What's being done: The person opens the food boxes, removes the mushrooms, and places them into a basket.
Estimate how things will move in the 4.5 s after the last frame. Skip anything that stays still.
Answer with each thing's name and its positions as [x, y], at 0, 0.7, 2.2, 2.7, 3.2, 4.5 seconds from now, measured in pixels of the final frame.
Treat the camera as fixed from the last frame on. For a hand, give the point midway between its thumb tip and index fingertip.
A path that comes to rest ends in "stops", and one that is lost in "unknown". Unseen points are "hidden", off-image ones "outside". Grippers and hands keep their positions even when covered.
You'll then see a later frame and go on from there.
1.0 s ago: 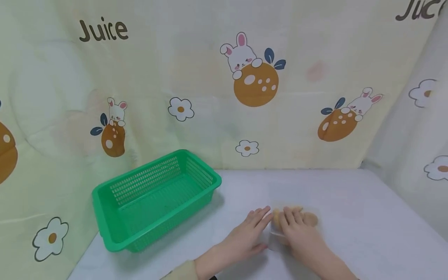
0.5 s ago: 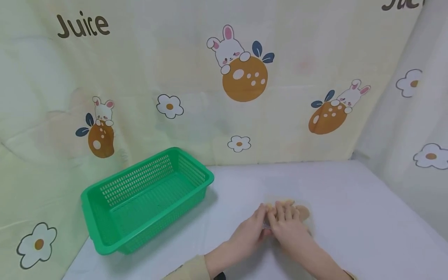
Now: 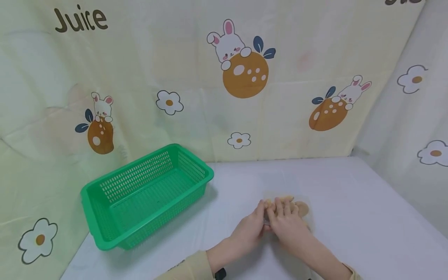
clear plastic box lid: [286, 209] [283, 191] [291, 186] stops
yellow-brown mushroom: hidden [283, 210] [283, 210] [287, 207] [286, 208] [251, 172]
left hand: [274, 211] [275, 215] [277, 215] [285, 211] [283, 213] [253, 178]
right hand: [278, 215] [294, 182] [308, 207] [315, 223] stops

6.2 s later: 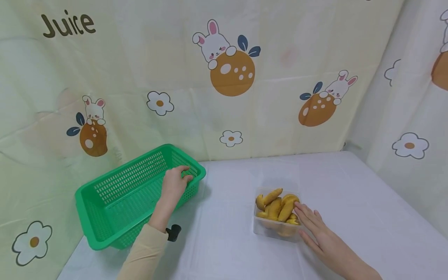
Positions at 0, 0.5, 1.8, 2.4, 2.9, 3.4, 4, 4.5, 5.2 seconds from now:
left hand: [200, 170] [209, 169] [281, 206] [280, 204] [273, 201] [273, 200] [270, 201] [270, 200] [267, 198]

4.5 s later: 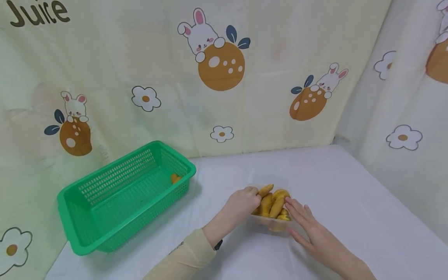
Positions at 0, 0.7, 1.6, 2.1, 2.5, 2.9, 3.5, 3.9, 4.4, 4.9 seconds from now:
yellow-brown mushroom: [263, 191] [260, 188] [220, 160] [180, 159] [176, 163] [175, 171] [142, 186] stops
left hand: [261, 196] [258, 195] [224, 168] [190, 167] [186, 170] [186, 171] [190, 166] [210, 165] [255, 185] [272, 205]

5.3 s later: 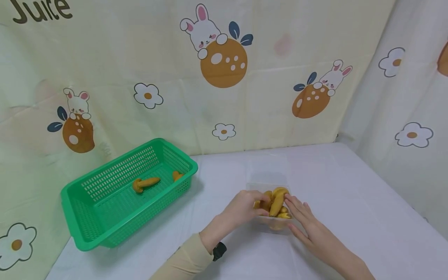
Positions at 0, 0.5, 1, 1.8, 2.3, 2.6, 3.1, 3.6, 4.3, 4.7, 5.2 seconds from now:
yellow-brown mushroom: [265, 201] [266, 200] [266, 199] [263, 198] [261, 196] [258, 195] [253, 198] [239, 192] [188, 159] [182, 159] [168, 175]
left hand: [275, 206] [274, 209] [273, 210] [270, 204] [266, 200] [264, 199] [257, 198] [242, 187] [198, 159] [193, 159] [191, 160]

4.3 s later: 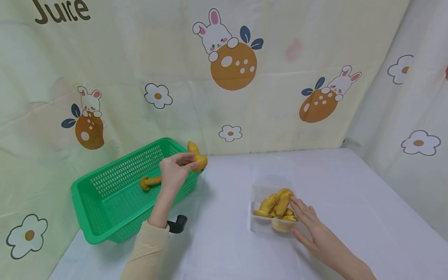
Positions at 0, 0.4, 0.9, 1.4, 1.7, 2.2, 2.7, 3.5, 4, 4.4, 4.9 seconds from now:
yellow-brown mushroom: [197, 158] [190, 158] [175, 174] [160, 192] stops
left hand: [205, 158] [200, 159] [198, 160] [211, 161] [252, 178] [279, 207] [278, 211] [286, 207] [290, 208] [283, 201] [279, 198]

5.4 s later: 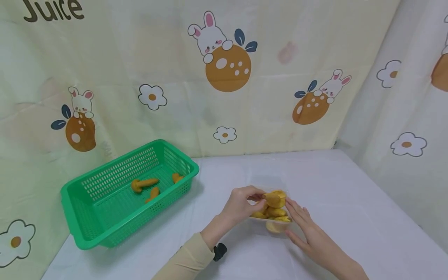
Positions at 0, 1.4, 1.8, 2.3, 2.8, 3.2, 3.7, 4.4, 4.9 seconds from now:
yellow-brown mushroom: [274, 199] [181, 159] [176, 164] [170, 184] stops
left hand: [271, 197] [182, 160] [177, 163] [175, 161] [217, 164] [266, 194] [267, 212] [263, 210] [267, 213]

